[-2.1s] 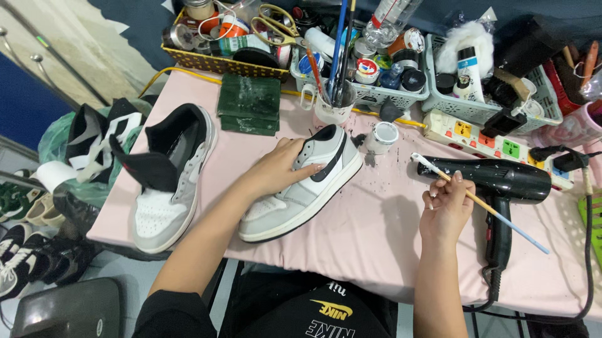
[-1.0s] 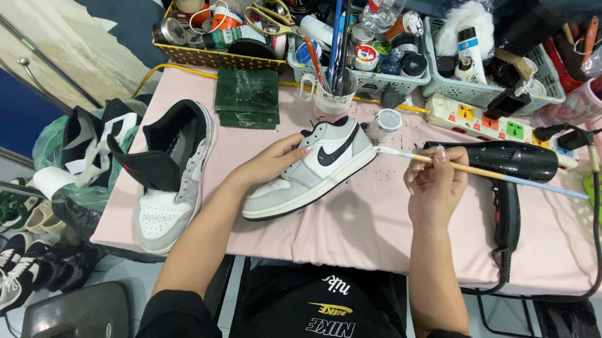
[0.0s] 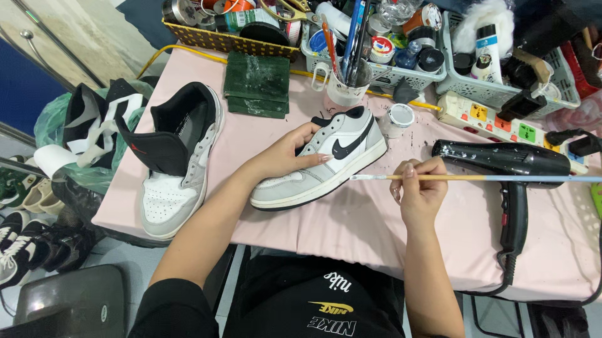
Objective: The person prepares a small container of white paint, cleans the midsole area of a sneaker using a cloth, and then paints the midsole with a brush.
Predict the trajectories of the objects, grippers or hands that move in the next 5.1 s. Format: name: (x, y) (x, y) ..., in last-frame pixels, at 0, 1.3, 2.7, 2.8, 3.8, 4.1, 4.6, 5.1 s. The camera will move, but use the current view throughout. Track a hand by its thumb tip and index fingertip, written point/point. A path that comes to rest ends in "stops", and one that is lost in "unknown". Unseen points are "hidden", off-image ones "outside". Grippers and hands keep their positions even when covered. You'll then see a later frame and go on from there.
grey and white sneaker with black swoosh: (320, 161) (322, 163) (339, 186) stops
long paintbrush with wood and blue handle: (470, 177) (461, 219) (535, 207) (545, 209) (533, 200) (536, 199) (573, 190) (561, 181)
mug holding brushes: (347, 84) (347, 84) (347, 84) (347, 84) (321, 85) (315, 82) (308, 93) (308, 93)
small jar of white paint: (398, 119) (398, 119) (398, 119) (398, 119) (398, 119) (398, 119) (395, 124) (419, 132)
left hand: (327, 159)/(328, 142) (328, 161)/(329, 143) (354, 208)/(355, 186) (357, 190)/(349, 171) (336, 97)/(299, 56) (332, 100)/(281, 43) (390, 139)/(394, 99) (416, 147)/(429, 109)
right hand: (409, 163)/(416, 175) (384, 186)/(397, 194) (506, 174)/(503, 185) (518, 177)/(512, 186) (513, 172)/(505, 182) (514, 172)/(508, 181) (549, 163)/(539, 170) (537, 154)/(528, 162)

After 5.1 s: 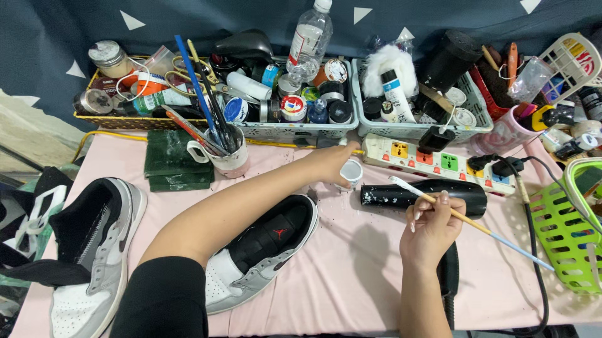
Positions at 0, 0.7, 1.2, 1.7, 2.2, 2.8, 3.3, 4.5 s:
grey and white sneaker with black swoosh: (256, 257) (260, 244) (276, 213) (279, 215) (274, 211) (265, 208) stops
long paintbrush with wood and blue handle: (470, 223) (473, 223) (438, 181) (406, 161) (409, 155) (383, 168) (381, 175) (388, 174)
left hand: (348, 189)/(356, 148) (291, 230)/(278, 217) (279, 169)/(289, 182) (272, 188)/(282, 187) (275, 188)/(275, 186) (278, 190)/(276, 175) stops
right hand: (446, 195)/(440, 204) (446, 193)/(441, 201) (400, 162)/(400, 171) (376, 145)/(377, 155) (374, 145)/(375, 153) (335, 180)/(343, 184) (323, 191)/(334, 191) (335, 180)/(345, 183)

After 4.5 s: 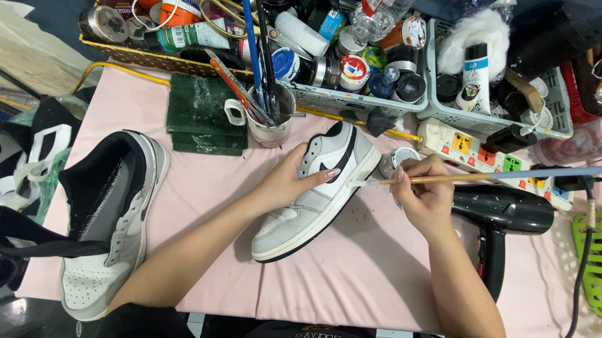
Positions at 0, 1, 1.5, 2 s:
long paintbrush with wood and blue handle: (470, 177) (472, 198) (463, 233) (465, 237)
right hand: (398, 172)/(410, 177) (386, 192)/(400, 191) (373, 211)/(391, 213) (377, 197)/(394, 199)

